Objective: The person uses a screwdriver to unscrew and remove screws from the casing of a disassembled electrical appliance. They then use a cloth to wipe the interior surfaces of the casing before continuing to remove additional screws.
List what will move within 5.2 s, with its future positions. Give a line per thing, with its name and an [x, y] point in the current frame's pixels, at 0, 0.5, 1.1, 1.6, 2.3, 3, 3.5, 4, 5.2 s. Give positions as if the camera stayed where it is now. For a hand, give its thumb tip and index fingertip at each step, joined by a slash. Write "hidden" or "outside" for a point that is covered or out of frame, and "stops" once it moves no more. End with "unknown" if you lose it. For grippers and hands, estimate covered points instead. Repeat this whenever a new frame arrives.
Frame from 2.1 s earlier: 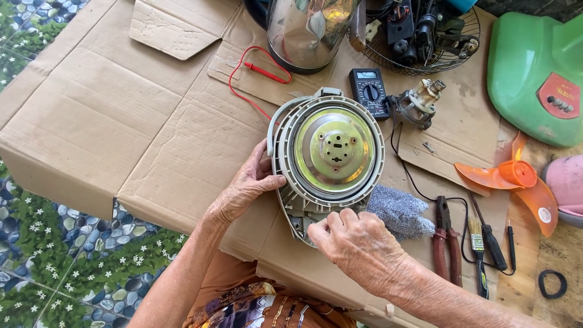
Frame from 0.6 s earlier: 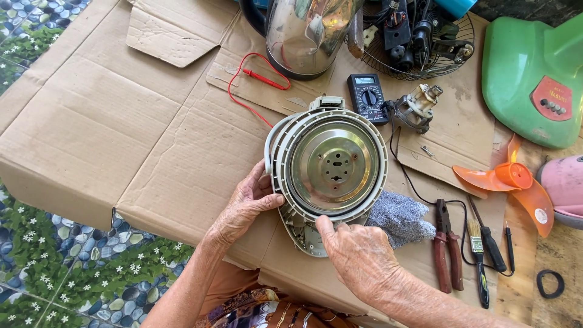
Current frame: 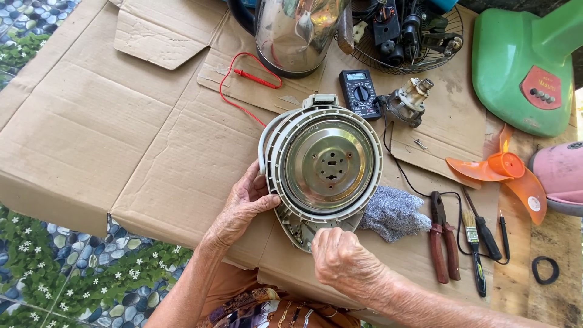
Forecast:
appliance casing with round metal plate: [322, 171] [323, 171] [322, 169] [320, 170] [321, 170] [323, 169] [335, 151] [334, 142] [331, 149]
thin metal screwdriver: hidden hidden [329, 232] [329, 228] [326, 234] [321, 216] [318, 202] [314, 187] [386, 209]
left hand: [278, 204]/[271, 156] [278, 204]/[273, 156] [279, 203]/[272, 156] [279, 204]/[271, 157] [279, 203]/[272, 157] [280, 202]/[273, 156] [292, 141]/[282, 117] [284, 125]/[281, 110] [260, 194]/[257, 171]
right hand: [332, 233]/[342, 237] [337, 238]/[342, 239] [335, 235]/[341, 252] [334, 226]/[348, 243] [329, 241]/[341, 242] [335, 225]/[344, 238] [331, 206]/[333, 200] [324, 194]/[327, 188] [387, 222]/[388, 205]

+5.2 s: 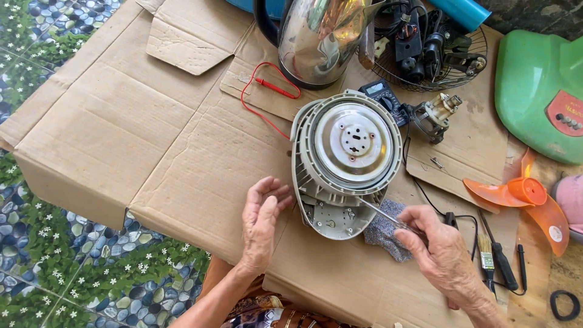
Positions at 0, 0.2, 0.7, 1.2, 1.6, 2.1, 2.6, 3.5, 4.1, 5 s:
thin metal screwdriver: [399, 224] [399, 248] [389, 301] [321, 252] [354, 249] [365, 247] [363, 243] [349, 256] [392, 222] [405, 217]
blue-gray cloth: [387, 231] [405, 232] [361, 278] [250, 212] [273, 194] [278, 176] [190, 127] [207, 136] stops
left hand: [274, 200]/[273, 178] [270, 214]/[271, 194] outside/[372, 253] [257, 207]/[220, 178] [274, 209]/[288, 184] [294, 169]/[293, 162] [202, 111]/[198, 110] [268, 162]/[262, 143] [302, 191]/[296, 166] [315, 196]/[308, 172]
right hand: [400, 237]/[402, 220] [378, 257]/[395, 220] [373, 304]/[369, 278] [332, 240]/[330, 225] [353, 230]/[356, 224] [360, 231]/[365, 223] [360, 230]/[364, 221] [340, 246]/[348, 235] [377, 226]/[377, 223] [392, 218]/[392, 216]

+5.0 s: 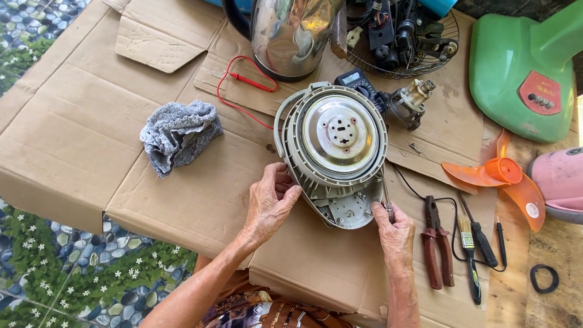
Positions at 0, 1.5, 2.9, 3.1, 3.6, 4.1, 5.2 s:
thin metal screwdriver: [388, 206] [365, 223] [354, 216] [354, 216] [337, 209] stops
left hand: [296, 191]/[288, 167] [311, 216]/[303, 195] [312, 217]/[300, 203] [312, 218]/[301, 202] [313, 222]/[301, 203] [312, 221]/[299, 207] [313, 220]/[300, 209]
right hand: [375, 208]/[375, 206] [375, 231]/[374, 216] [367, 225]/[365, 213] [367, 225]/[365, 214] [362, 213]/[351, 203] [357, 218]/[344, 210] [365, 214]/[352, 204]

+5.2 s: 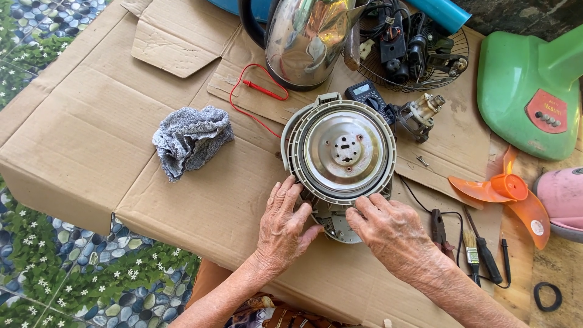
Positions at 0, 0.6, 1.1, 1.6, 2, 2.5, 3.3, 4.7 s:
thin metal screwdriver: [341, 212] [332, 216] [336, 216] [344, 219] [353, 220] [350, 223] [388, 246] [332, 221]
left hand: [318, 226]/[305, 214] [317, 226]/[305, 214] [316, 227]/[304, 215] [317, 227]/[304, 214] [318, 226]/[305, 212] [317, 225]/[304, 212] [312, 222]/[307, 201] [323, 271]/[329, 242]
right hand: [370, 222]/[357, 212] [356, 219]/[355, 218] [355, 220]/[361, 220] [360, 229]/[367, 230] [364, 223]/[371, 219] [364, 227]/[365, 223] [401, 253]/[405, 243] [344, 230]/[339, 218]

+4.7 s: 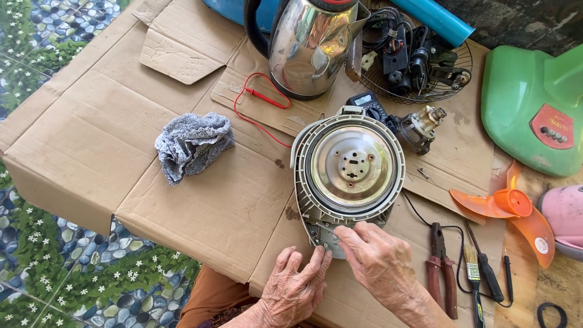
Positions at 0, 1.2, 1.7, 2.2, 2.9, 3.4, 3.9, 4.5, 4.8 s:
thin metal screwdriver: [332, 231] [345, 230] [345, 231] [345, 230] [331, 226] [330, 226] [327, 225] [335, 226] [338, 226]
right hand: [344, 241]/[339, 228] [361, 241]/[355, 229] [357, 241]/[353, 229] [356, 241]/[353, 229] [353, 241]/[348, 231] [352, 239]/[346, 233] [349, 238]/[347, 234] [361, 233]/[354, 224] [356, 234]/[355, 227]

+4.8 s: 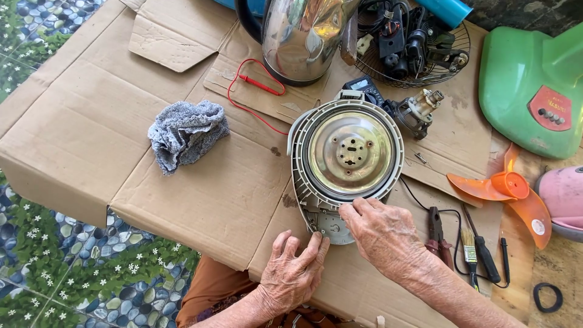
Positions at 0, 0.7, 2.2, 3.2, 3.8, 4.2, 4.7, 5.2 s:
left hand: [318, 265]/[326, 238] [319, 264]/[327, 237] [318, 265]/[327, 237] [319, 264]/[328, 237] [318, 265]/[326, 237] [321, 228]/[324, 207] [342, 214]/[327, 220] [336, 209]/[330, 218]
right hand: [353, 221]/[352, 214] [353, 221]/[353, 213] [362, 222]/[348, 212] [366, 225]/[349, 214] [350, 226]/[343, 221] [348, 224]/[343, 222] [346, 213]/[344, 217] [353, 215]/[352, 216]

